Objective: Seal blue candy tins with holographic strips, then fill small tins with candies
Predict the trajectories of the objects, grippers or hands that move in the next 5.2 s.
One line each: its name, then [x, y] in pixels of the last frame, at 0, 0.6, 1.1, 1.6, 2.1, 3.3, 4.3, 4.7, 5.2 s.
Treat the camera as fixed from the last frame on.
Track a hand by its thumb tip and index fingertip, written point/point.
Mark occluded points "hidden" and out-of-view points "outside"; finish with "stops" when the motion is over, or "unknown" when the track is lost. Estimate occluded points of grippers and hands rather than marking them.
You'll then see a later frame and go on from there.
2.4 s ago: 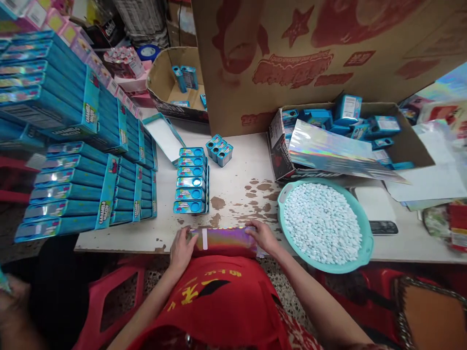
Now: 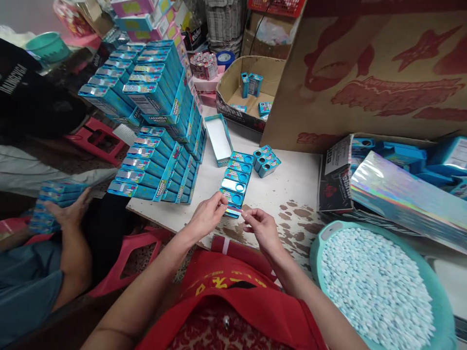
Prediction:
tray of six blue candy tins: [236, 182] [236, 182] [236, 182] [236, 182] [231, 186] [226, 195] [241, 188] [247, 185] [247, 185]
holographic sealing strip: [233, 210] [235, 210] [233, 209] [264, 212] hidden [271, 189] [281, 211] [289, 226] [264, 227]
left hand: [225, 205]/[227, 206] [226, 204]/[227, 205] [223, 197]/[226, 198] [216, 204]/[214, 198] [206, 201]/[220, 201] [192, 194]/[204, 190] unknown
right hand: [242, 212]/[244, 216] [242, 212]/[244, 215] [250, 205]/[246, 212] [273, 207]/[276, 211] [259, 156]/[258, 147] [258, 200]/[269, 182] [276, 211]/[277, 203] [336, 203]/[300, 225] [290, 208]/[280, 243]

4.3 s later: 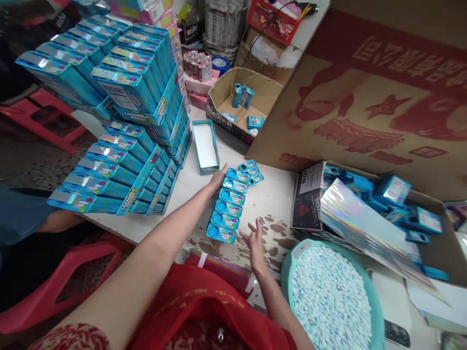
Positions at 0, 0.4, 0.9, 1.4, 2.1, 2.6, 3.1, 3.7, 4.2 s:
holographic sealing strip: [263, 232] [271, 254] [244, 258] [224, 252] [214, 231] [218, 231] [223, 231] stops
right hand: [257, 232]/[257, 221] [319, 240]/[285, 260] [276, 239]/[266, 283] [250, 247]/[234, 265] [220, 233]/[224, 242] [223, 231]/[235, 233] [247, 268]/[243, 264] [247, 281]/[245, 266] [252, 283]/[251, 288]

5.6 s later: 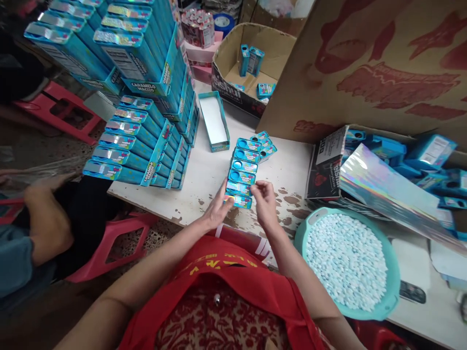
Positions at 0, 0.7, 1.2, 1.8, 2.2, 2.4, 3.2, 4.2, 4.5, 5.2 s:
holographic sealing strip: hidden hidden hidden hidden hidden hidden [255, 203] [243, 177] stops
left hand: [228, 194]/[227, 179] [251, 230]/[248, 234] [250, 230]/[249, 234] [251, 228]/[248, 232] [249, 226]/[248, 231] [248, 226]/[248, 230] [250, 204]/[249, 207] [229, 182]/[232, 173] [235, 222]/[233, 223] [246, 224]/[243, 229]
right hand: [255, 187]/[259, 186] [260, 241]/[256, 232] [257, 241]/[254, 230] [256, 239]/[255, 233] [256, 239]/[253, 228] [257, 240]/[254, 233] [265, 199]/[265, 201] [245, 173]/[258, 173] [267, 207]/[267, 207] [254, 239]/[250, 230]

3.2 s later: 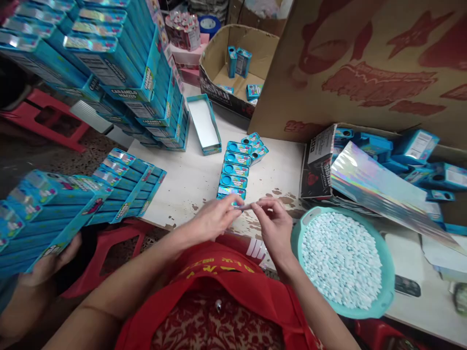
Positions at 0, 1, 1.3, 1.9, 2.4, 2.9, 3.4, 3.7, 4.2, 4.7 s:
holographic sticker sheet: [238, 244] [238, 244] [236, 243] [235, 237] [235, 236] [235, 235] [233, 242] stops
holographic sealing strip: [246, 207] [234, 180] stops
holographic sealing strip: hidden hidden hidden hidden hidden hidden [259, 235] [243, 209] [229, 168] [235, 169]
left hand: [240, 209]/[240, 212] [219, 187]/[223, 177] [228, 227]/[227, 228] [241, 228]/[238, 233] [240, 228]/[238, 231] [239, 227]/[237, 231] [256, 236]/[257, 238] [238, 210]/[241, 211] [223, 167]/[223, 165] unknown
right hand: [255, 204]/[256, 205] [236, 177]/[249, 176] [260, 210]/[260, 210] [249, 242]/[245, 233] [248, 242]/[244, 232] [247, 242]/[243, 235] [263, 233]/[265, 237] [252, 207]/[254, 210] [237, 167]/[242, 167] [249, 170]/[257, 168]

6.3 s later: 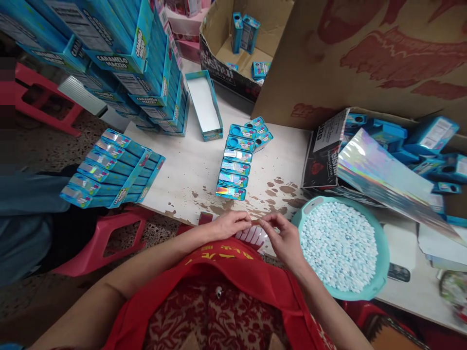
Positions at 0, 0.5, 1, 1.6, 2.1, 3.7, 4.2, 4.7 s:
holographic sticker sheet: [235, 231] [235, 231] [235, 231] [231, 222] [232, 220] [231, 227] stops
tray of six blue candy tins: [236, 161] [236, 161] [236, 161] [236, 161] [236, 161] [236, 161] [224, 176] [166, 179]
holographic sealing strip: [255, 222] [233, 144] [205, 153] [171, 165] stops
holographic sealing strip: hidden hidden hidden hidden [238, 224] [239, 132] [174, 155] [174, 155]
left hand: [250, 224]/[252, 227] [223, 142]/[226, 138] [222, 153]/[228, 143] [232, 216]/[229, 220] [231, 212]/[230, 215] [231, 125]/[234, 121] [212, 159]/[219, 148] [166, 169]/[165, 162]
right hand: [260, 221]/[261, 224] [242, 142]/[244, 145] unknown

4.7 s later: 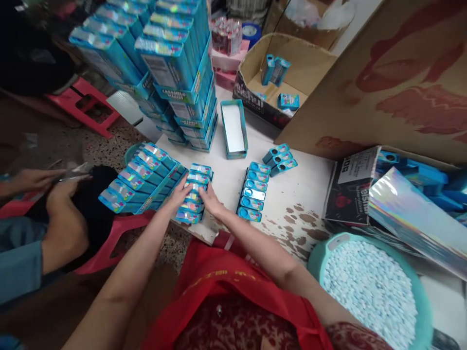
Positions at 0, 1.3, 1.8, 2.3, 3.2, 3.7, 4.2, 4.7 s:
holographic sticker sheet: [228, 242] [245, 249] [246, 256] [246, 256] [245, 248] [246, 252] stops
holographic sealing strip: hidden [250, 249] [248, 225] [251, 217] stops
holographic sealing strip: hidden hidden hidden hidden hidden [243, 245] [249, 210] [251, 204]
left hand: [194, 184]/[193, 176] [246, 234]/[246, 238] [240, 224]/[243, 226] [234, 215]/[239, 211] [238, 234]/[236, 240] [241, 231]/[242, 232] [241, 209]/[245, 208] [239, 203]/[241, 199]
right hand: [199, 188]/[203, 178] [253, 250]/[253, 254] [255, 223]/[256, 226] [254, 213]/[264, 215] [244, 249]/[238, 241] [247, 248]/[248, 252] [256, 210]/[258, 213] [256, 204]/[265, 204]

